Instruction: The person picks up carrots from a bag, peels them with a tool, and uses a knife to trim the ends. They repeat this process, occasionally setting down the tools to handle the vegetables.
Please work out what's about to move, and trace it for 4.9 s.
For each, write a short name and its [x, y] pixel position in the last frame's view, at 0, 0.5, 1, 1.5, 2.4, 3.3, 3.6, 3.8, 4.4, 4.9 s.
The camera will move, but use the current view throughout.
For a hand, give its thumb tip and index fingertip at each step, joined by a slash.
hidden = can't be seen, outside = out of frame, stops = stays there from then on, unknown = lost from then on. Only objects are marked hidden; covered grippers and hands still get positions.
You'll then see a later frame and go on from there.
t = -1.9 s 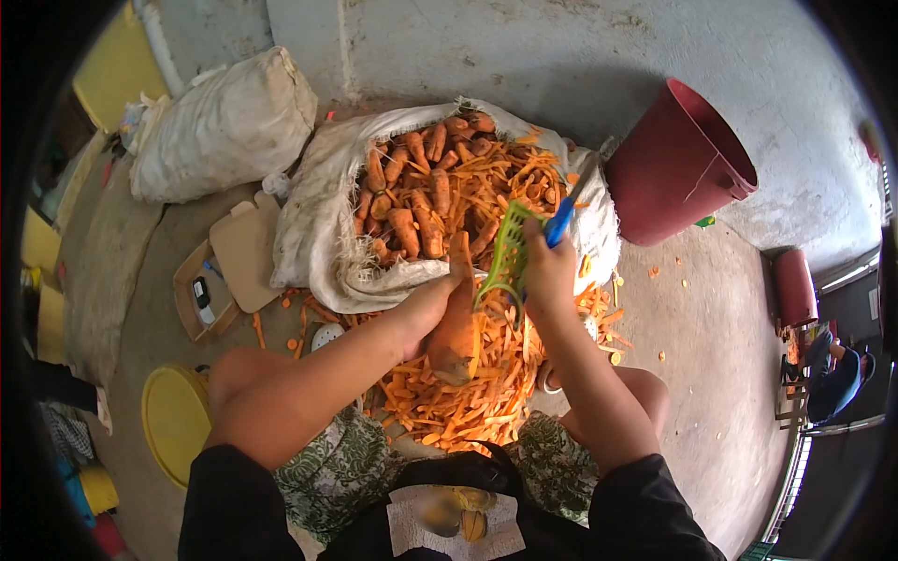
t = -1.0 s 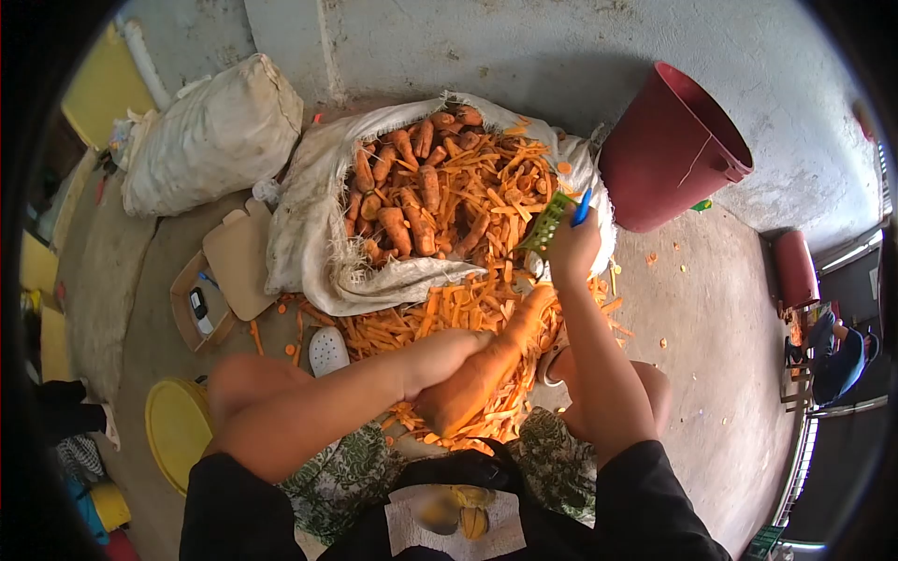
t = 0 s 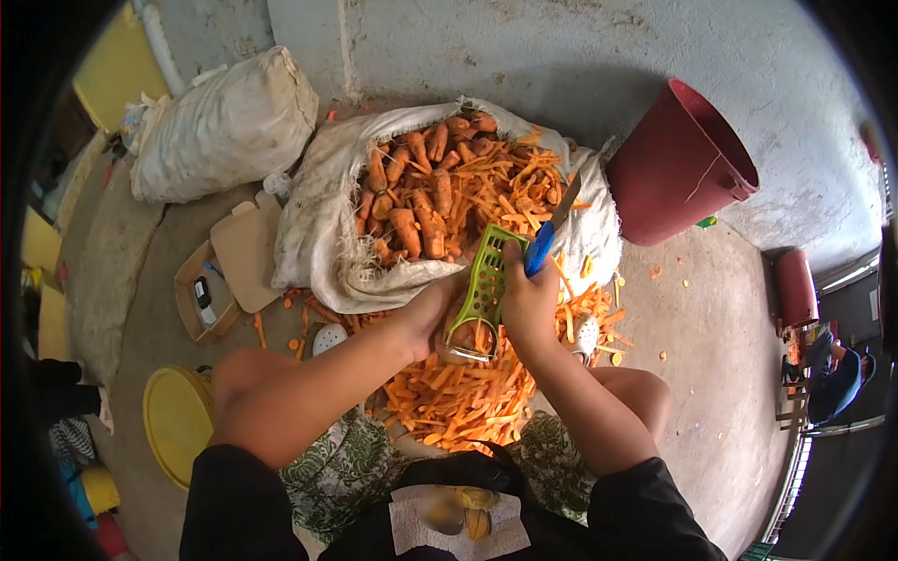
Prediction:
large carrot: [467, 334] [484, 340] [487, 328] [467, 326] [499, 324] [474, 326] [497, 333] [504, 330] [470, 292] [463, 269]
green peeler with grater: [483, 292] [534, 255] [593, 233] [503, 268] [580, 232] [494, 278] [565, 236] [603, 231] [555, 238] [532, 289]
blue-handled knife: [546, 236] [585, 234] [647, 220] [567, 223] [629, 214] [556, 232] [610, 211] [650, 223] [610, 206] [536, 234]
left hand: [467, 272]/[493, 284] [491, 295]/[509, 324] [500, 315]/[505, 334] [478, 270]/[497, 289] [497, 300]/[514, 325] [470, 274]/[496, 288] [492, 311]/[505, 334] [500, 313]/[504, 314] [487, 317]/[480, 297] [474, 296]/[465, 269]
right hand: [510, 243]/[509, 262] [565, 226]/[560, 237] [627, 211]/[618, 225] [532, 226]/[527, 242] [613, 205]/[609, 221] [524, 237]/[528, 257] [596, 212]/[597, 222] [635, 217]/[633, 228] [584, 202]/[579, 219] [530, 247]/[538, 250]

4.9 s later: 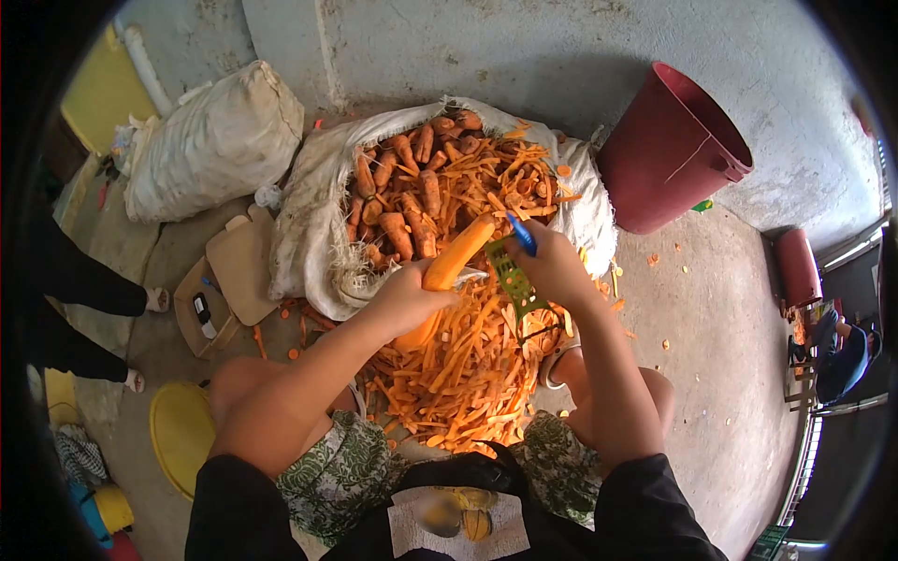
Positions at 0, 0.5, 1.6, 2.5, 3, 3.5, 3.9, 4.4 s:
large carrot: [446, 269] [445, 255] [438, 287] [472, 321] [444, 269] [434, 272] [432, 267] [450, 287]
green peeler with grater: [518, 285] [509, 298] [516, 253] [554, 223] [547, 230] [493, 325] [493, 314] [546, 233]
blue-handled knife: [518, 229] [502, 243] [554, 205] [599, 202] [597, 193] [468, 264] [475, 260] [597, 201]
left hand: [458, 295]/[450, 269] [443, 284]/[431, 266] [432, 263]/[446, 273] [469, 285]/[489, 313] [465, 292]/[459, 268] [429, 236]/[457, 252] [427, 230]/[455, 249] [450, 250]/[477, 273]
right hand: [513, 242]/[521, 244] [500, 260]/[515, 266] [525, 219]/[527, 236] [580, 200]/[579, 213] [570, 192]/[567, 204] [487, 287]/[490, 271] [492, 280]/[497, 271] [570, 196]/[560, 207]

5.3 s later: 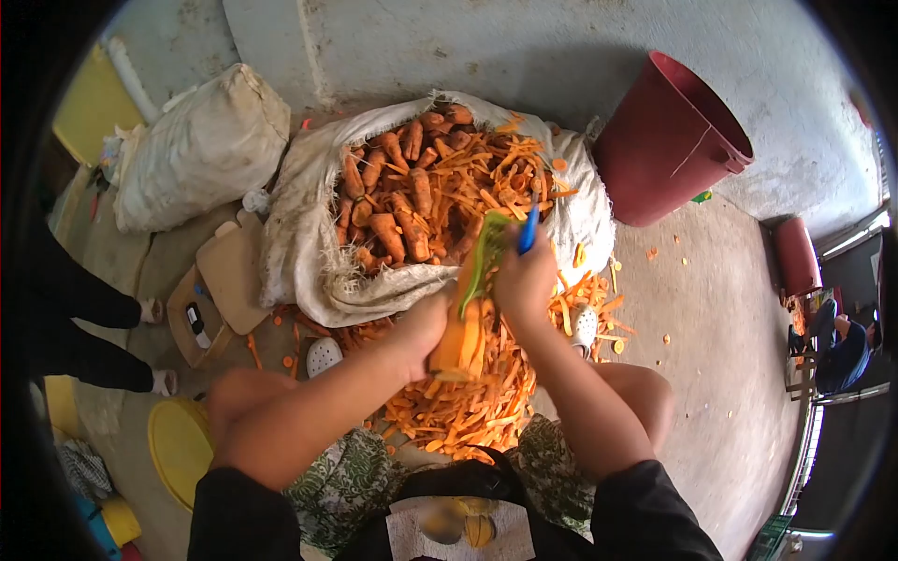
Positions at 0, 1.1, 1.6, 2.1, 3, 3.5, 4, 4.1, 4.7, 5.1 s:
large carrot: [460, 337] [440, 294] [432, 269] [420, 267] [401, 256] [439, 271] [456, 293] [456, 286] [413, 233] [416, 236]
green peeler with grater: [481, 262] [511, 277] [498, 310] [496, 330] [452, 349] [504, 307] [508, 298] [509, 285] [462, 314] [466, 327]
blue-handled knife: [530, 224] [522, 223] [485, 255] [466, 263] [493, 233] [506, 219] [519, 203] [534, 201] [441, 268] [438, 281]
left hand: [457, 282]/[482, 301] [460, 316]/[453, 301] [441, 290]/[427, 281] [425, 290]/[400, 288] [409, 244]/[422, 240] [387, 261]/[409, 246] [443, 341]/[449, 318] [445, 330]/[449, 306] [427, 293]/[419, 267] [430, 294]/[423, 274]
right hand: [515, 226]/[516, 241] [517, 242]/[528, 231] [497, 274]/[504, 263] [503, 286]/[512, 277] [431, 310]/[428, 303] [487, 251]/[473, 250] [497, 223]/[493, 234] [509, 217]/[509, 228] [464, 287]/[471, 267] [461, 298]/[467, 279]

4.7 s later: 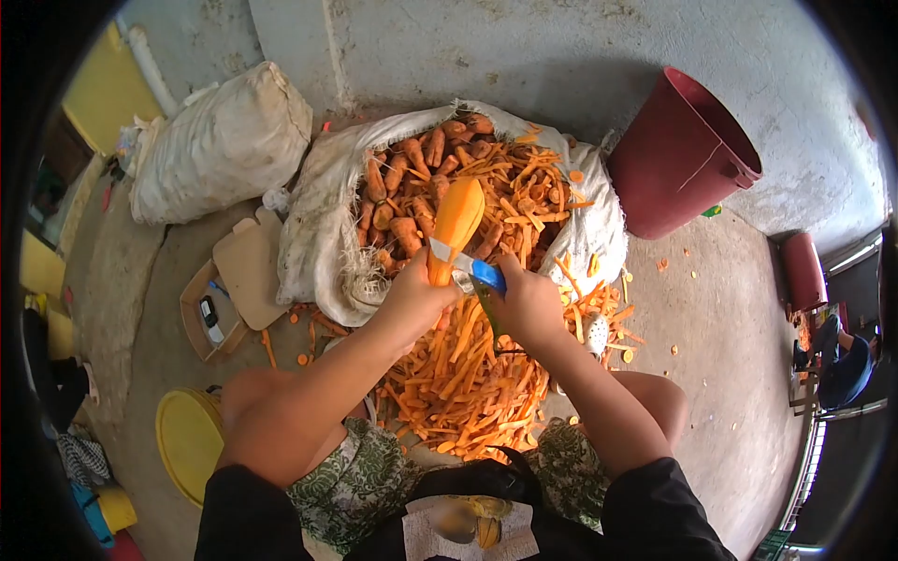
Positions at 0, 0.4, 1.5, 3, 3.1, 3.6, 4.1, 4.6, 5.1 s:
large carrot: [452, 233] [455, 236] [479, 278] [487, 291] [507, 312] [457, 265] [460, 279] [447, 271] [448, 259]
green peeler with grater: [492, 311] [495, 325] [547, 263] [557, 283] [573, 275] [515, 332] [510, 333] [546, 294] [497, 349]
blue-handled knife: [474, 268] [470, 280] [561, 217] [557, 237] [581, 234] [488, 271] [485, 277] [551, 253] [466, 289]
left hand: [464, 289]/[456, 265] [466, 290]/[459, 271] [477, 315]/[477, 298] [484, 339]/[481, 329] [499, 369]/[501, 354] [467, 299]/[467, 296] [466, 317]/[463, 311] [452, 318]/[455, 306] [457, 299]/[451, 299]
right hand: [495, 287]/[502, 267] [491, 297]/[498, 279] [559, 235]/[568, 242] [560, 263]/[568, 266] [582, 256]/[586, 263] [510, 293]/[524, 285] [516, 294]/[522, 286] [553, 273]/[559, 275] [492, 308]/[498, 293]

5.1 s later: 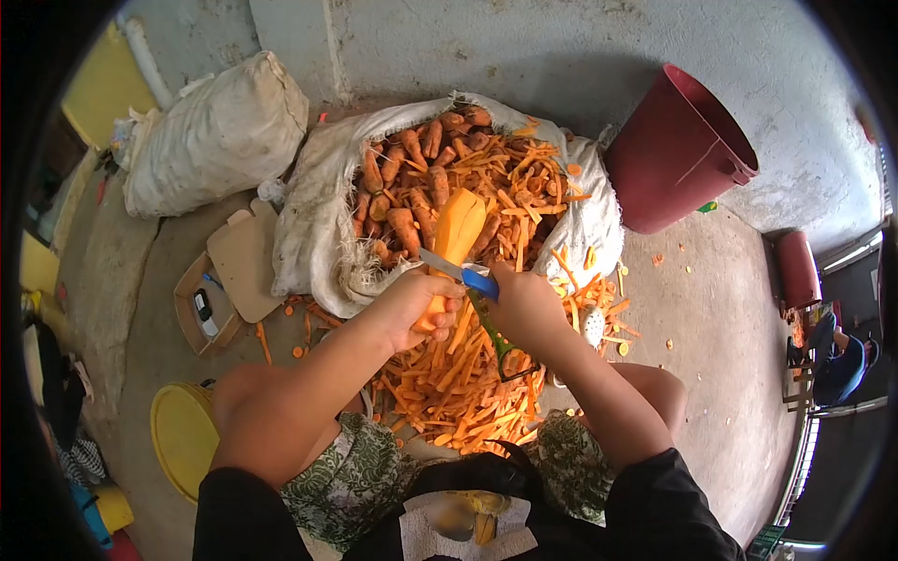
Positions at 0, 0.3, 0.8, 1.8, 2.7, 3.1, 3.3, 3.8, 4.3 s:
large carrot: [452, 247] [464, 256] [465, 257] [515, 316] [484, 287] [458, 247] [460, 248] [460, 250] [453, 258]
green peeler with grater: [500, 339] [509, 328] [505, 312] hidden [519, 319] [500, 309] [504, 310] [500, 308] [494, 309]
blue-handled knife: [469, 278] [485, 269] [493, 260] [551, 248] [515, 241] [496, 255] [498, 254] [499, 259] [497, 263]
left hand: [461, 287]/[455, 287] [473, 301]/[471, 294] [491, 297]/[480, 292] [503, 384]/[500, 370] [496, 313]/[499, 293] [462, 269]/[453, 239] [464, 270]/[454, 237] [454, 264]/[447, 241] [451, 270]/[446, 237]
right hand: [494, 298]/[501, 283] [511, 283]/[519, 277] [517, 270]/[521, 263] [546, 265]/[549, 270] [507, 261]/[509, 248] [505, 276]/[508, 266] [505, 275]/[513, 266] [507, 277]/[510, 269] [496, 276]/[497, 268]

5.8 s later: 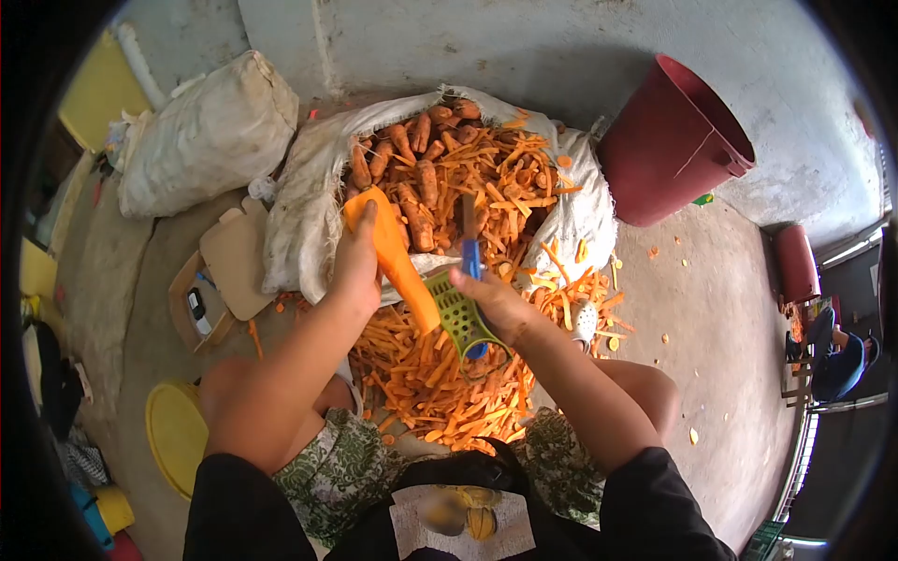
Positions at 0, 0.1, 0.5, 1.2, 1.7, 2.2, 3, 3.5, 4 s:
large carrot: [394, 261] [400, 269] [441, 319] [712, 102] hidden hidden hidden hidden hidden
green peeler with grater: [462, 320] [462, 331] [455, 367] [732, 99] [621, 286] [586, 275] [576, 282] stops
blue-handled knife: [470, 252] [463, 261] [465, 316] [762, 103] [655, 241] [616, 241] [589, 254] stops
left hand: [372, 203]/[383, 210] [376, 211]/[387, 220] [385, 216]/[375, 220] [386, 222]/[389, 227] [340, 238]/[336, 236] [371, 264]/[368, 249] [326, 272]/[308, 263] [337, 271]/[328, 268] [347, 249]/[333, 242]
right hand: [450, 271]/[436, 284] [440, 286]/[426, 287] [442, 344]/[438, 344] [735, 83]/[726, 90] [627, 254]/[618, 253] [595, 248]/[596, 248] [579, 258]/[583, 254] [582, 266]/[586, 262] [584, 264]/[587, 260]

